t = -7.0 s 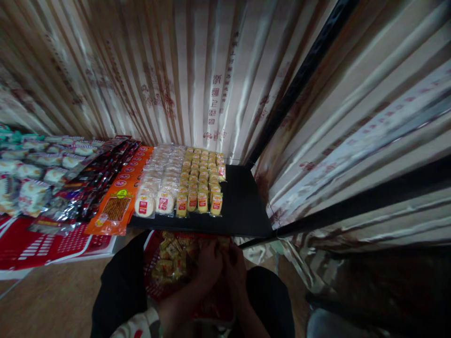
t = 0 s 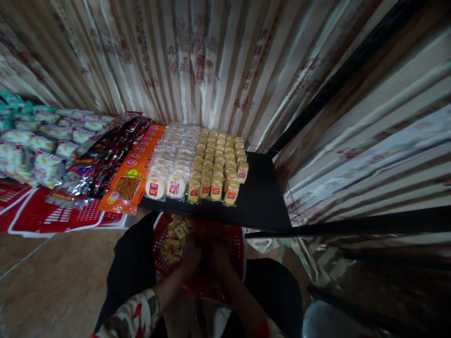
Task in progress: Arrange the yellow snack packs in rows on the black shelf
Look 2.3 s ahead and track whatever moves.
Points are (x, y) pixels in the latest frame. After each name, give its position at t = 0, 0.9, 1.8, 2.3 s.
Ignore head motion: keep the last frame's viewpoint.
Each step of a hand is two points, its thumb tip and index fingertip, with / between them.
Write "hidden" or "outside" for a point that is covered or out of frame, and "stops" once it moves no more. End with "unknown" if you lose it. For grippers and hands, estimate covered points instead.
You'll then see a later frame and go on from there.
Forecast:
yellow snack pack with red label: hidden (239, 243) (252, 256) (255, 233)
right hand: (206, 245)/(204, 239) (247, 255)/(243, 243) (261, 268)/(257, 254) (267, 240)/(269, 227)

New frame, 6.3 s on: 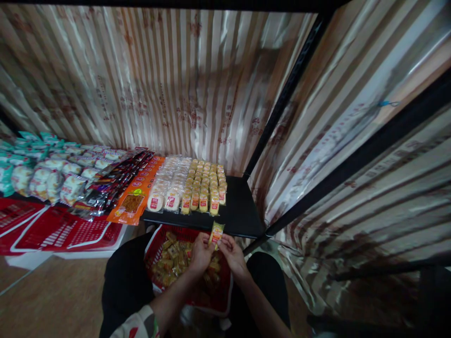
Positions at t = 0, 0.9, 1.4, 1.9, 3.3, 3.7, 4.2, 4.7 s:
yellow snack pack with red label: (216, 236) (225, 204) stops
left hand: (213, 243)/(212, 241) (229, 220)/(230, 210) (229, 215)/(227, 208) (229, 223)/(233, 212) (229, 221)/(229, 206) stops
right hand: (219, 241)/(219, 237) (230, 208)/(230, 203) (227, 205)/(227, 200) (236, 200)/(233, 198) (232, 172)/(226, 171) (229, 167)/(219, 168) (228, 167)/(217, 168) (222, 171)/(219, 170)

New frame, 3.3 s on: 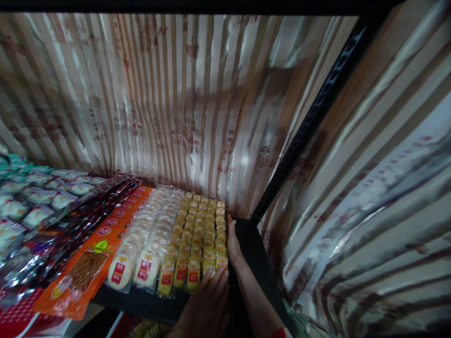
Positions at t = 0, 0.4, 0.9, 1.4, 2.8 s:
right hand: (234, 219)/(226, 213) (230, 211)/(217, 208) (229, 209)/(214, 208) (220, 213)/(217, 211) (226, 211)/(218, 208)

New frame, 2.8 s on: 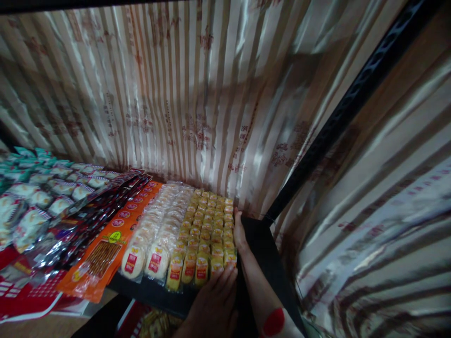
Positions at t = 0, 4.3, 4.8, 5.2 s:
left hand: (239, 315)/(240, 280) (209, 220)/(200, 208) (207, 242)/(208, 224) outside

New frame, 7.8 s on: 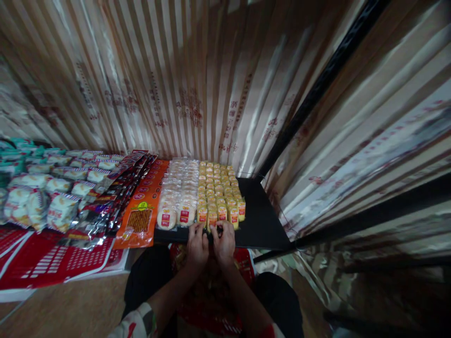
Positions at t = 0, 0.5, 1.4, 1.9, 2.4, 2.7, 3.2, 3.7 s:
yellow snack pack with red label: (212, 222) (211, 214) (211, 210) stops
left hand: (202, 235)/(204, 223) (204, 227)/(205, 217) (206, 221)/(206, 212) (207, 220)/(206, 211) (207, 223)/(209, 217) (212, 224)/(216, 214) (212, 221)/(216, 212) (220, 227)/(226, 217)
right hand: (214, 225)/(216, 225) (211, 220)/(214, 220) (212, 218)/(213, 216) (211, 219)/(213, 214) (220, 223)/(216, 218) (221, 228)/(218, 215) (216, 221)/(215, 206) (231, 205)/(227, 196)

